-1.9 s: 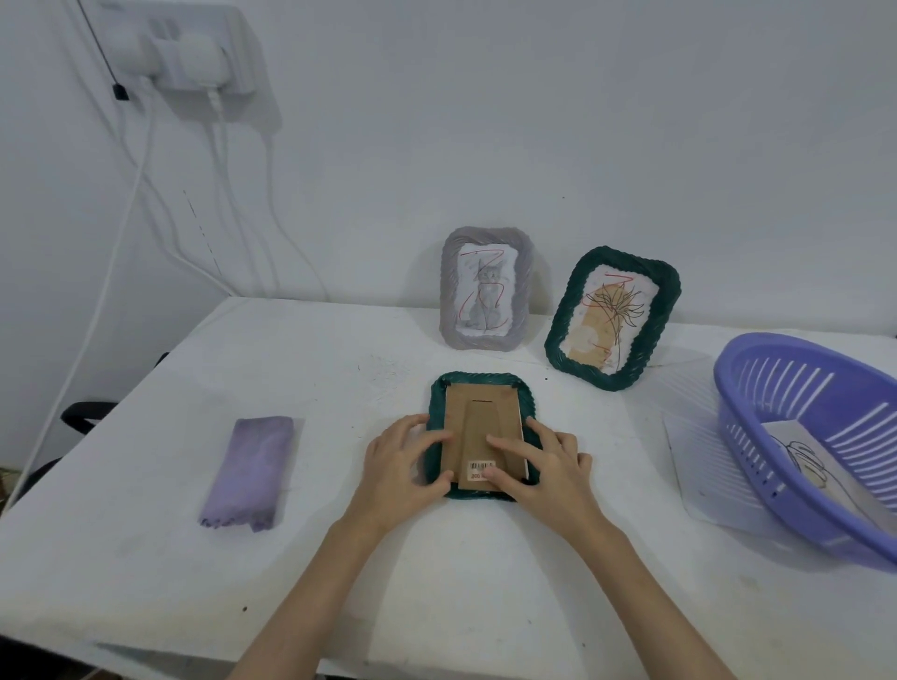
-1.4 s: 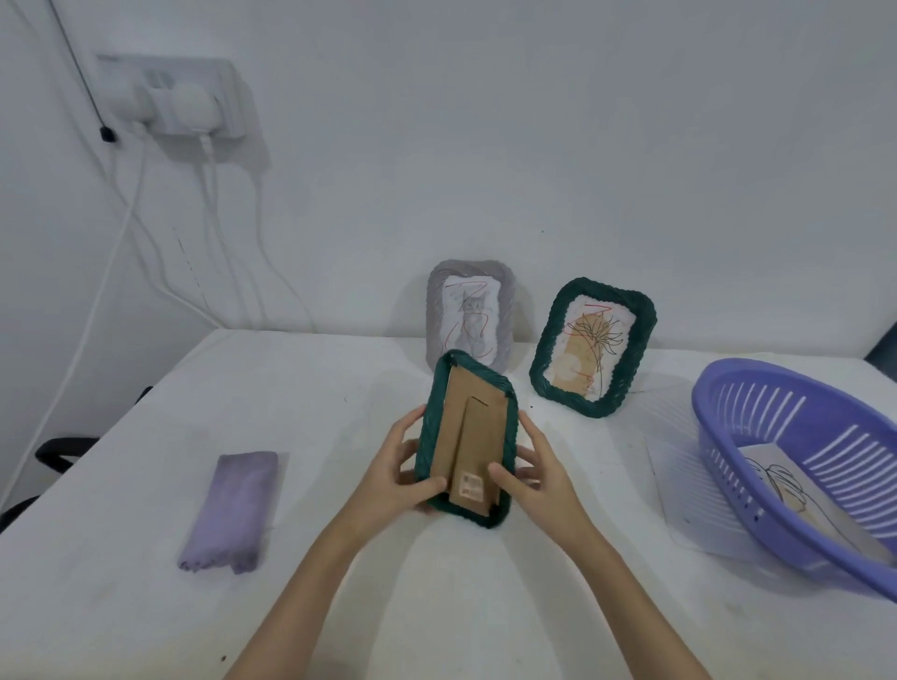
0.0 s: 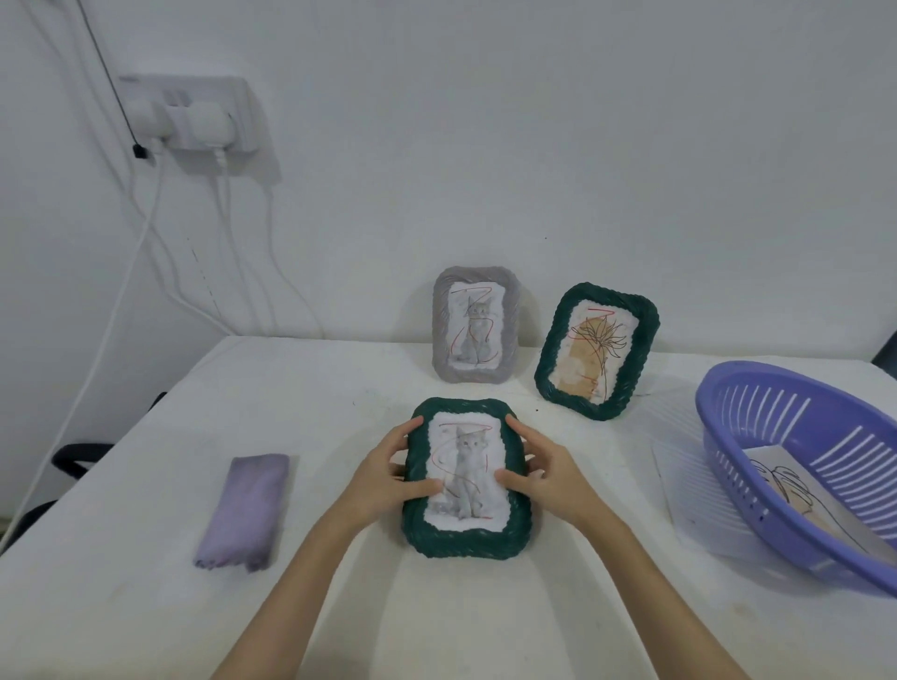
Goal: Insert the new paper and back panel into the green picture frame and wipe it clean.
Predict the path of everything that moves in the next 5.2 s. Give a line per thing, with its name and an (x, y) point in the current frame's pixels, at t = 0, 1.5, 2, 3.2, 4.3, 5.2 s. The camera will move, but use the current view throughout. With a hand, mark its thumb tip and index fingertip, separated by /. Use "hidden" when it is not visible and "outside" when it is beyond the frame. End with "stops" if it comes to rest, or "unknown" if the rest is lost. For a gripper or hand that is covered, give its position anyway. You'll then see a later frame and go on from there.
green picture frame with cat picture: (467, 478) (470, 497) stops
purple cloth: (244, 512) (326, 477) (483, 496) (463, 516) (490, 492) (482, 481)
left hand: (446, 481)/(427, 417) (332, 480)/(335, 431) (448, 477)/(454, 430) (458, 559)/(425, 439) (456, 572)/(426, 440) (454, 561)/(425, 440)
right hand: (494, 470)/(506, 413) (483, 475)/(492, 425) (500, 496)/(481, 451) (455, 524)/(448, 524) (476, 508)/(467, 499) (464, 481)/(464, 467)

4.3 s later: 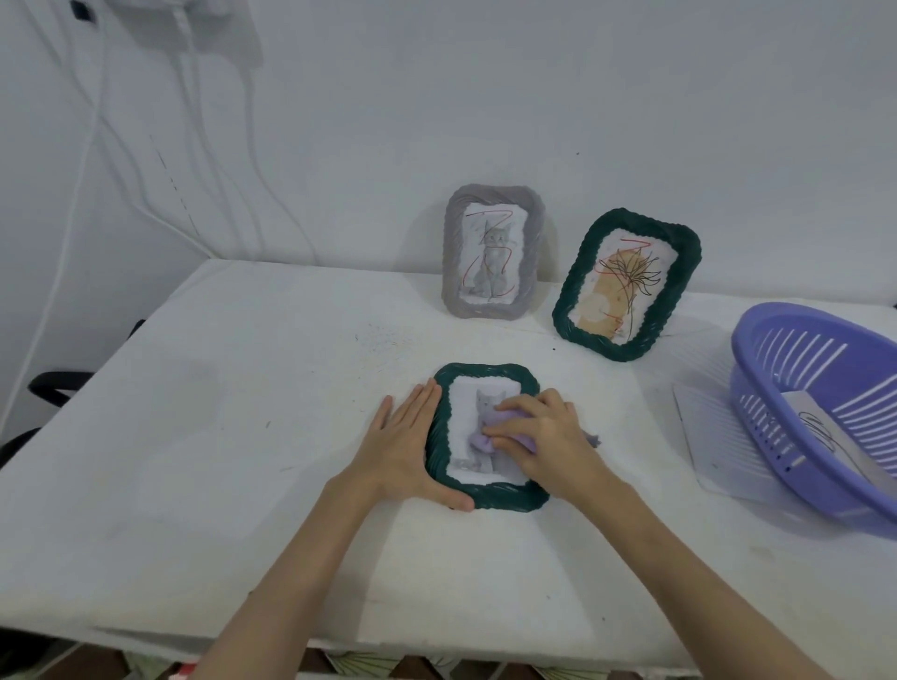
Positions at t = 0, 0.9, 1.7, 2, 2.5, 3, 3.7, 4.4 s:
green picture frame with cat picture: (486, 436) (485, 435) (486, 434) (490, 437) (491, 438) (489, 435) (498, 419) (460, 347)
purple cloth: (512, 435) (502, 424) (490, 460) (523, 411) (541, 414) (364, 406) (332, 408) (332, 408)
left hand: (475, 515)/(438, 379) (473, 504)/(437, 379) (473, 503)/(434, 377) (473, 507)/(438, 378) (484, 391)/(478, 351) (362, 398)/(356, 351) (461, 431)/(447, 386) (426, 370)/(407, 292)
right hand: (493, 449)/(484, 440) (479, 421)/(480, 407) (478, 475)/(465, 470) (507, 410)/(500, 401) (538, 407)/(534, 360) (525, 419)/(529, 375) (530, 416)/(549, 363) (494, 348)/(524, 251)

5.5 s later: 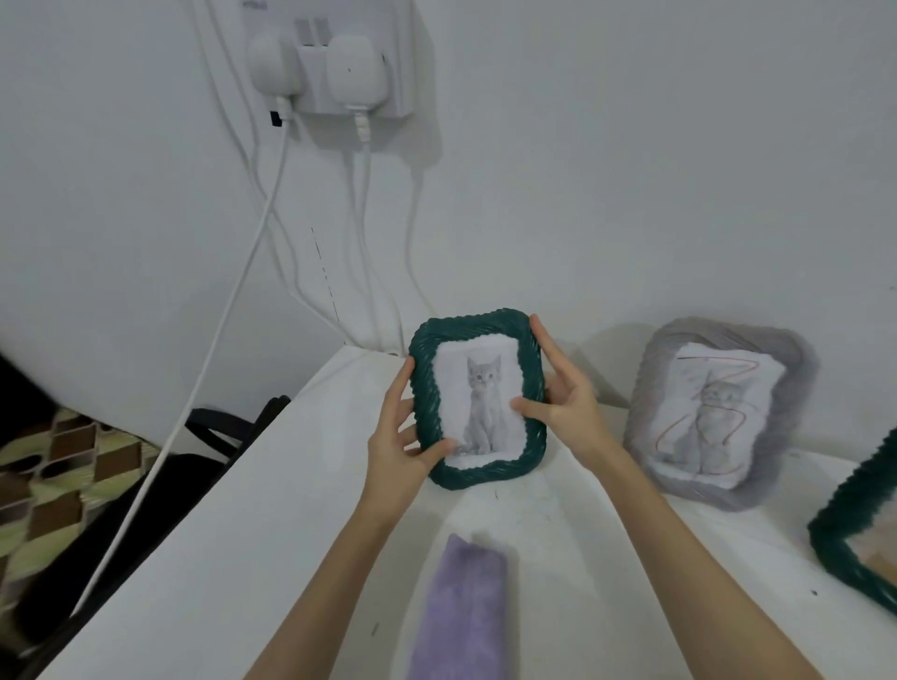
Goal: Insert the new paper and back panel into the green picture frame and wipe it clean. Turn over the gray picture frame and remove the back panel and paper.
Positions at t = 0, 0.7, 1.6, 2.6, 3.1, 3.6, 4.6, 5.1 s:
gray picture frame: (719, 412) (719, 412) (715, 414) outside outside outside outside outside
brown cardboard back panel: hidden hidden hidden (837, 624) outside outside outside outside
left hand: (459, 441)/(413, 358) (471, 488)/(420, 397) (657, 461)/(631, 371) (780, 556)/(769, 482) outside/(718, 537) outside/(637, 564) outside/(669, 582) outside/(704, 636)
right hand: (512, 407)/(527, 324) (514, 476)/(543, 375) (764, 484)/(807, 399) outside outside/(870, 607) outside/(800, 632) outside/(776, 606) outside

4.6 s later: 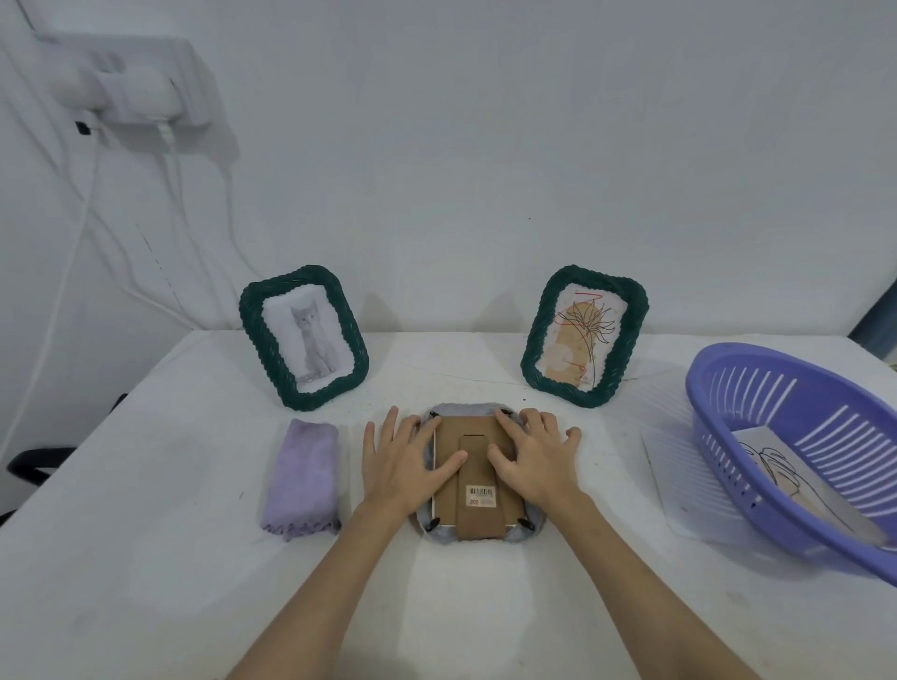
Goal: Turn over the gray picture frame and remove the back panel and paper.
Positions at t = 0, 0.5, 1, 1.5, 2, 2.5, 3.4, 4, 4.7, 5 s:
brown cardboard back panel: (475, 474) (474, 474) (474, 462) (474, 462) (473, 462) (479, 448) (378, 461) stops
paper with cat picture: hidden hidden hidden hidden hidden hidden (472, 458) (478, 459) (502, 426) (613, 426)
left hand: (464, 453)/(439, 411) (483, 505)/(449, 423) (469, 545)/(436, 511) (464, 540)/(443, 525) (490, 521)/(465, 477) (490, 521)/(468, 446) (370, 510)/(362, 451) (468, 483)/(438, 431) (494, 449)/(482, 393) (603, 456)/(606, 396)
right hand: (494, 441)/(498, 407) (494, 497)/(510, 435) (492, 545)/(519, 511) (492, 542)/(518, 529) (496, 509)/(492, 477) (499, 501)/(511, 442) (492, 473)/(503, 440) (483, 454)/(512, 408) (532, 418)/(529, 385) (707, 432)/(710, 390)

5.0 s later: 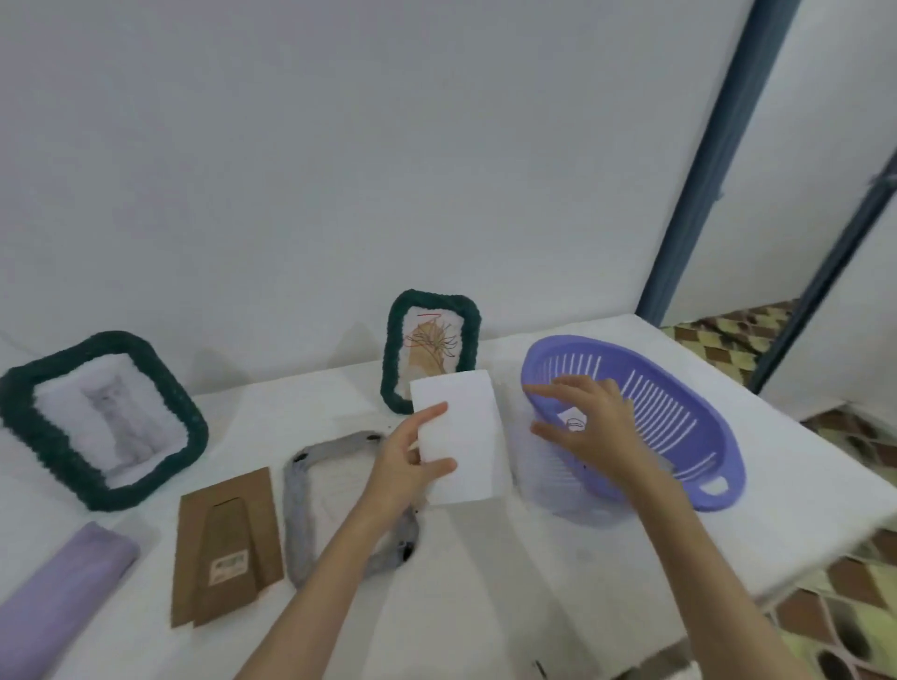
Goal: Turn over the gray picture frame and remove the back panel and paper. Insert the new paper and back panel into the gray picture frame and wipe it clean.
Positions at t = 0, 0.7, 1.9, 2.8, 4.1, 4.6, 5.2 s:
paper with cat picture: (460, 436) (528, 464) hidden hidden hidden hidden hidden
paper with leaf drawing: (575, 419) (575, 419) (594, 429) (565, 409) (343, 500) stops
purple plastic basket: (634, 421) (634, 404) (611, 415) (612, 407) stops
left hand: (456, 467)/(448, 410) (530, 475)/(505, 419) (592, 422)/(553, 382) (526, 400)/(531, 364) (331, 550)/(307, 481) (337, 561)/(310, 490) (319, 547)/(306, 492)
right hand: (531, 421)/(528, 384) (591, 432)/(580, 406) (611, 442)/(604, 374) (581, 400)/(579, 371) (375, 525)/(367, 467) (375, 534)/(373, 480) (399, 498)/(376, 479)

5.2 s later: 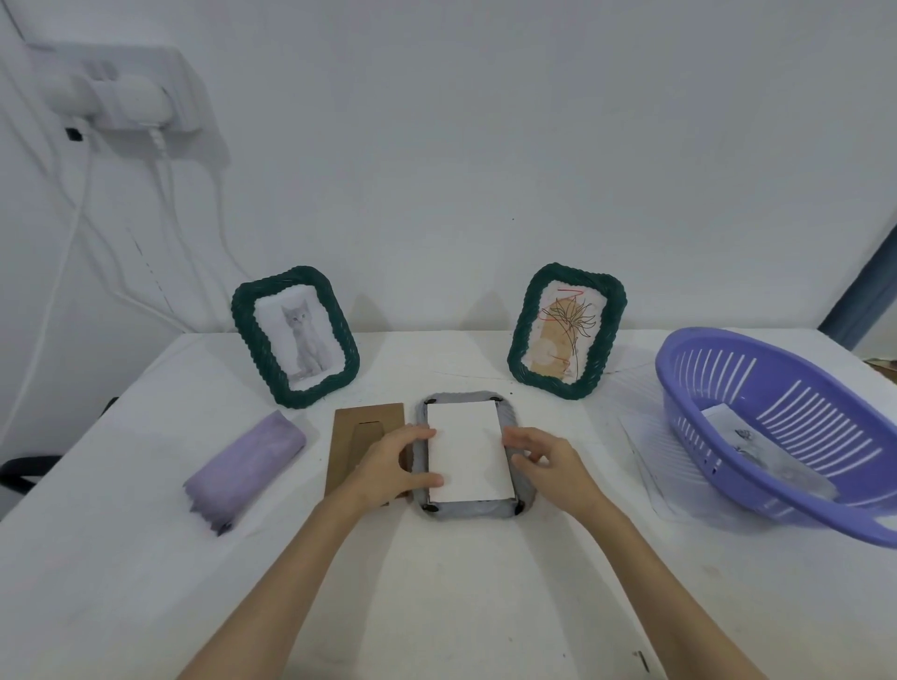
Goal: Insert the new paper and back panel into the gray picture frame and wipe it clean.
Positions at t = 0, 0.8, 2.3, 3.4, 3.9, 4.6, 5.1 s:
paper with leaf drawing: (468, 450) (469, 449) (460, 424) (466, 449) (465, 452) stops
left hand: (444, 479)/(438, 430) (465, 497)/(436, 403) (429, 424)/(415, 386) (439, 449)/(434, 420) (443, 462)/(435, 421) (457, 477)/(429, 415) (453, 474)/(422, 420)
right hand: (519, 459)/(500, 436) (484, 449)/(501, 408) (487, 428)/(494, 412) (493, 452)/(499, 435) (492, 461)/(501, 417) (489, 452)/(503, 420) (489, 454)/(504, 424)

